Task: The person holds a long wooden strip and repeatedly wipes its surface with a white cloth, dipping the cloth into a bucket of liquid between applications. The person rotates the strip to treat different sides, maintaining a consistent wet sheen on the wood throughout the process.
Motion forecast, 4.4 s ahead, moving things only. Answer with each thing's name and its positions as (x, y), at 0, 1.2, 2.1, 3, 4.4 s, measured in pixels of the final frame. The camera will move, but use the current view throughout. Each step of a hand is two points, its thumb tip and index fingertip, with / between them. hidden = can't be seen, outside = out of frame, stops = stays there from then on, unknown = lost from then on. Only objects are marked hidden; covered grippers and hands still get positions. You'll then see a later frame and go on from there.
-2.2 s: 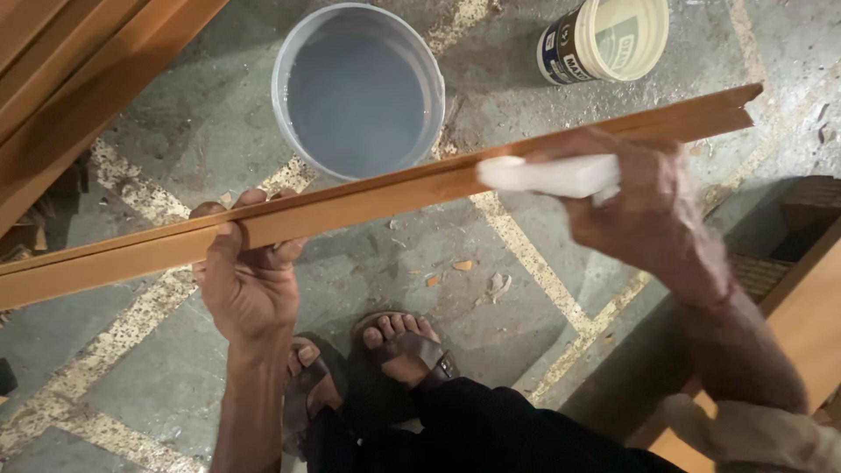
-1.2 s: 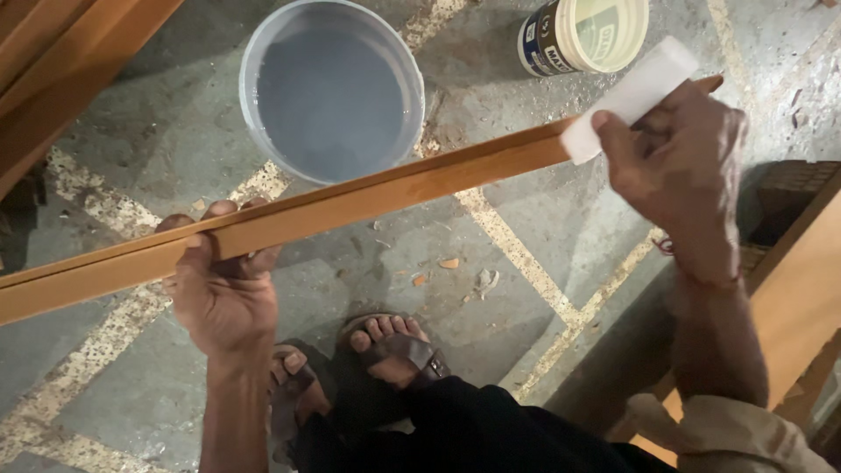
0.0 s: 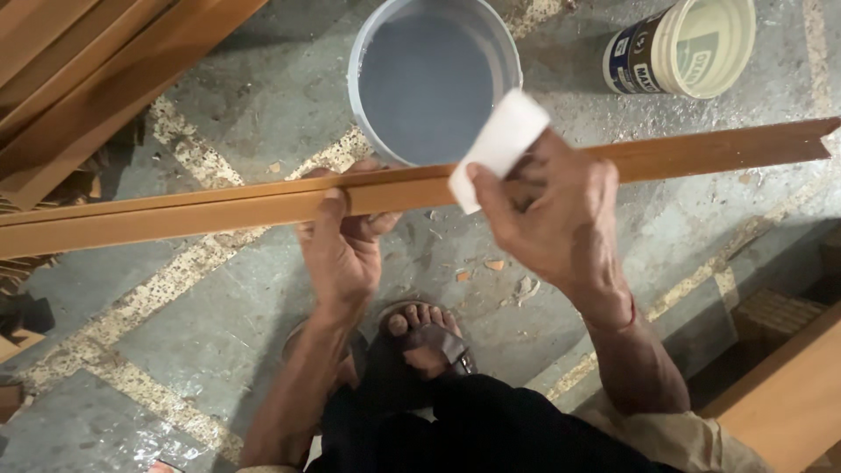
long orange-brown wooden strip: (407, 191) (463, 182) (493, 184) (492, 182) (405, 209)
white foam wiping pad: (499, 148) outside outside (837, 190) (446, 45)
left hand: (338, 193)/(332, 176) (344, 186)/(348, 168) (344, 184)/(350, 178) (345, 187)/(348, 174) (350, 209)/(371, 189)
right hand: (477, 163)/(489, 138) outside outside (814, 188)/outside (455, 54)/(454, 23)

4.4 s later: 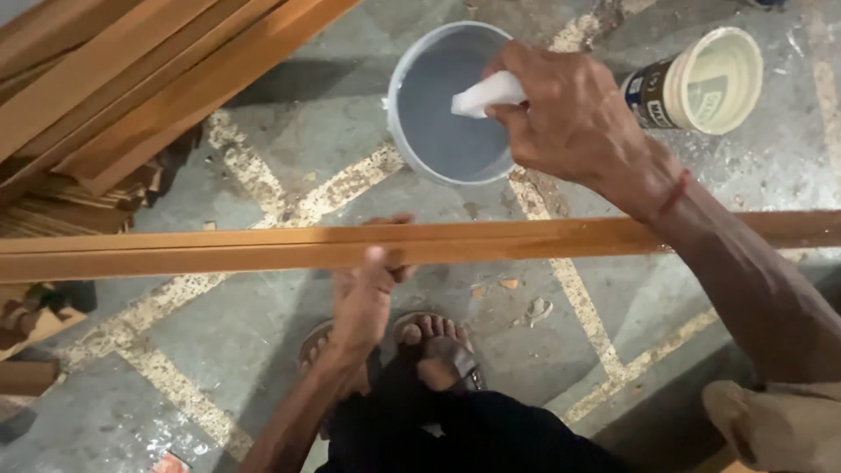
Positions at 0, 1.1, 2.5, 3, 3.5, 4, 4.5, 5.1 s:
long orange-brown wooden strip: (434, 243) (423, 254) (505, 249) (500, 250) (506, 254) (517, 258) (510, 254) (519, 255)
white foam wiping pad: (489, 95) (599, 121) (764, 284) (716, 280) (755, 302) (811, 293) (787, 287) (743, 281)
left hand: (381, 240)/(401, 220) (258, 248)/(280, 240) (263, 239)/(281, 241) (268, 243)/(284, 249) (280, 252)/(295, 256) (286, 244)/(293, 248) (280, 243)/(294, 248) (323, 240)/(337, 242)
right hand: (497, 103)/(499, 76) (616, 96)/(616, 110) (762, 298)/(797, 267) (707, 286)/(744, 278) (754, 299)/(778, 298) (809, 289)/(814, 299) (773, 278)/(785, 270) (727, 276)/(740, 267)

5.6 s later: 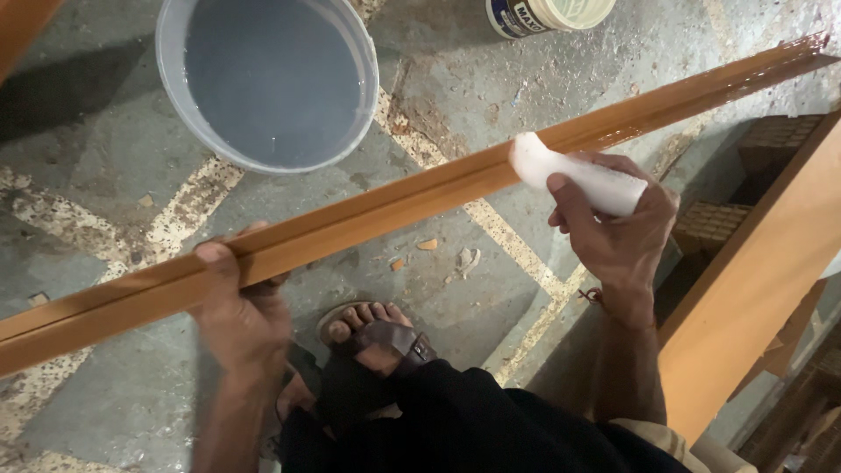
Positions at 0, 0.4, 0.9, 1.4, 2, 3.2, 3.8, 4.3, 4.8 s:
long orange-brown wooden strip: (414, 198) (399, 204) (382, 214) (439, 199) (414, 201) (307, 215) (325, 221) (422, 199) (433, 197)
white foam wiping pad: (578, 176) (542, 189) (466, 220) (694, 159) (598, 176) (273, 27) (377, 34) (709, 73) (707, 100)
left hand: (211, 249)/(231, 246) (260, 236)/(280, 232) (296, 227)/(313, 221) (297, 223)/(314, 215) (299, 220)/(316, 214) (271, 209)/(291, 208) (273, 221)/(302, 211) (278, 229)/(297, 215) (277, 233)/(299, 218)
right hand: (560, 176)/(571, 158) (519, 194)/(530, 172) (442, 228)/(448, 201) (675, 149)/(687, 144) (584, 176)/(597, 160) (284, 39)/(296, 2) (368, 12)/(381, 23) (725, 88)/(692, 66) (706, 112)/(702, 102)

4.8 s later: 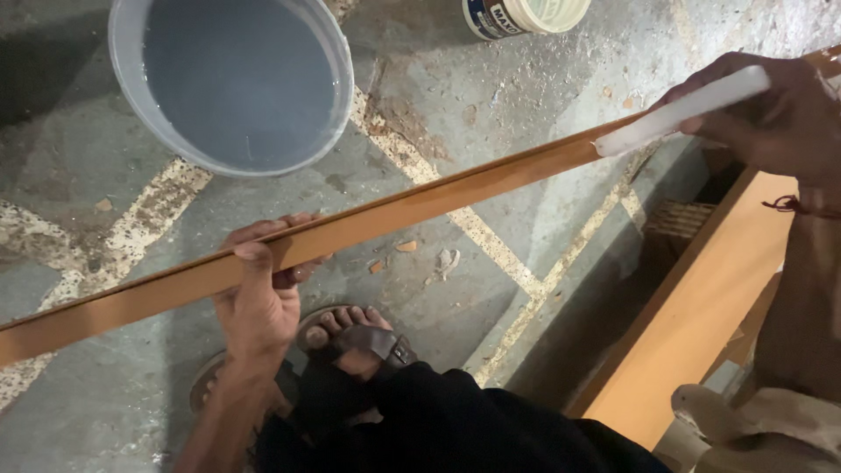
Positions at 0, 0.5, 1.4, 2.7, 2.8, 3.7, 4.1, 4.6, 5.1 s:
long orange-brown wooden strip: (414, 206) (402, 206) (420, 208) (405, 215) (399, 217) (342, 233) (355, 224) (408, 209) (436, 206)
white foam wiping pad: (681, 112) (613, 142) (736, 137) (585, 151) (571, 153) (391, 198) (640, 158) (483, 186) (754, 142)
left hand: (250, 247)/(273, 230) (242, 243)/(270, 227) (247, 238)/(275, 225) (246, 244)/(277, 231) (245, 243)/(273, 230) (252, 244)/(281, 231) (259, 234)/(285, 221) (270, 229)/(296, 215) (274, 226)/(298, 215)
right hand: (680, 124)/(676, 114) (600, 156)/(598, 131) (709, 145)/(732, 125) (564, 158)/(574, 156) (549, 162)/(559, 160) (379, 217)/(391, 193) (610, 173)/(621, 176) (473, 220)/(478, 199) (746, 151)/(751, 148)

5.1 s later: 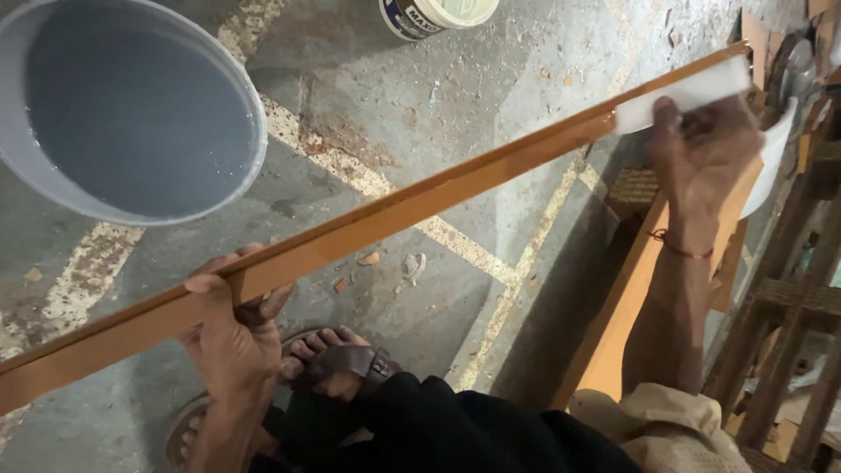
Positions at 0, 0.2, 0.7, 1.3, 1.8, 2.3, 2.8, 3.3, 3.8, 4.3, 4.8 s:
long orange-brown wooden strip: (374, 221) (374, 220) (343, 225) (284, 273) (233, 292) (231, 284) (247, 271) (311, 220) (313, 225) (309, 224) (323, 216)
white foam wiping pad: (683, 95) (612, 108) (676, 136) (434, 88) (100, 129) (228, 8) (385, 99) (537, 112) (504, 119) (451, 158) (569, 98)
left hand: (203, 277)/(232, 259) (203, 276)/(229, 258) (139, 309)/(188, 273) (166, 315)/(206, 286) (108, 360)/(149, 324) (113, 356)/(158, 316) (99, 360)/(136, 319) (92, 357)/(136, 317) (92, 361)/(134, 323) (90, 360)/(137, 328) (94, 357)/(129, 323)
right hand: (677, 106)/(681, 101) (594, 120)/(602, 113) (669, 149)/(695, 139) (429, 104)/(438, 59) (117, 132)/(79, 106) outside (409, 52)/(386, 58) (575, 107)/(567, 102) (509, 119)/(525, 110) (450, 165)/(456, 149) (563, 101)/(584, 86)

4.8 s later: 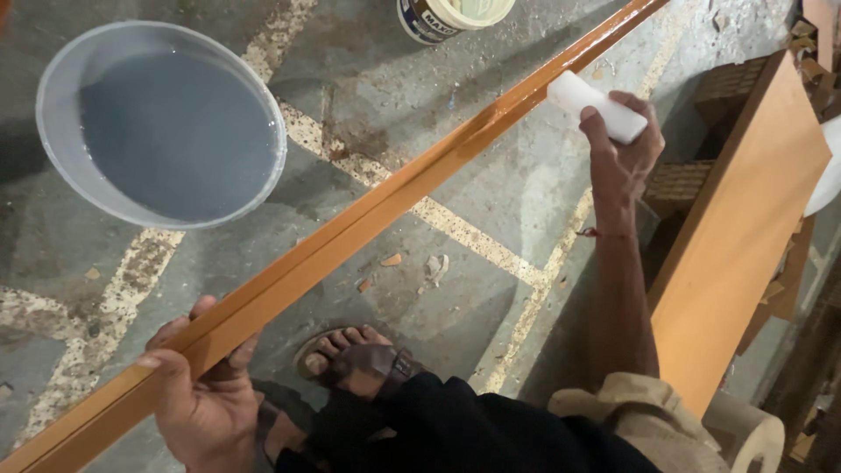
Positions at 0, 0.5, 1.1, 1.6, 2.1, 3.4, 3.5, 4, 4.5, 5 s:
long orange-brown wooden strip: (355, 226) (354, 227) (347, 235) (339, 243) (338, 244) (317, 267) (316, 265) (347, 272) (366, 279) (361, 278)
white foam wiping pad: (597, 108) (581, 84) (550, 108) (524, 129) (504, 146) (407, 230) (392, 245) (565, 116) (533, 165) (489, 192)
left hand: (150, 355)/(180, 324) (151, 362)/(186, 335) (158, 363)/(191, 339) (157, 366)/(191, 341) (164, 368)/(192, 346) (164, 373)/(193, 342) (165, 374)/(196, 342) (165, 449)/(218, 424) outside outside
right hand: (590, 112)/(612, 96) (569, 91)/(584, 74) (540, 117)/(548, 101) (514, 136)/(521, 119) (490, 153)/(499, 136) (399, 245)/(398, 226) (383, 267)/(381, 246) (568, 125)/(575, 113) (552, 167)/(551, 147) (511, 196)/(517, 180)

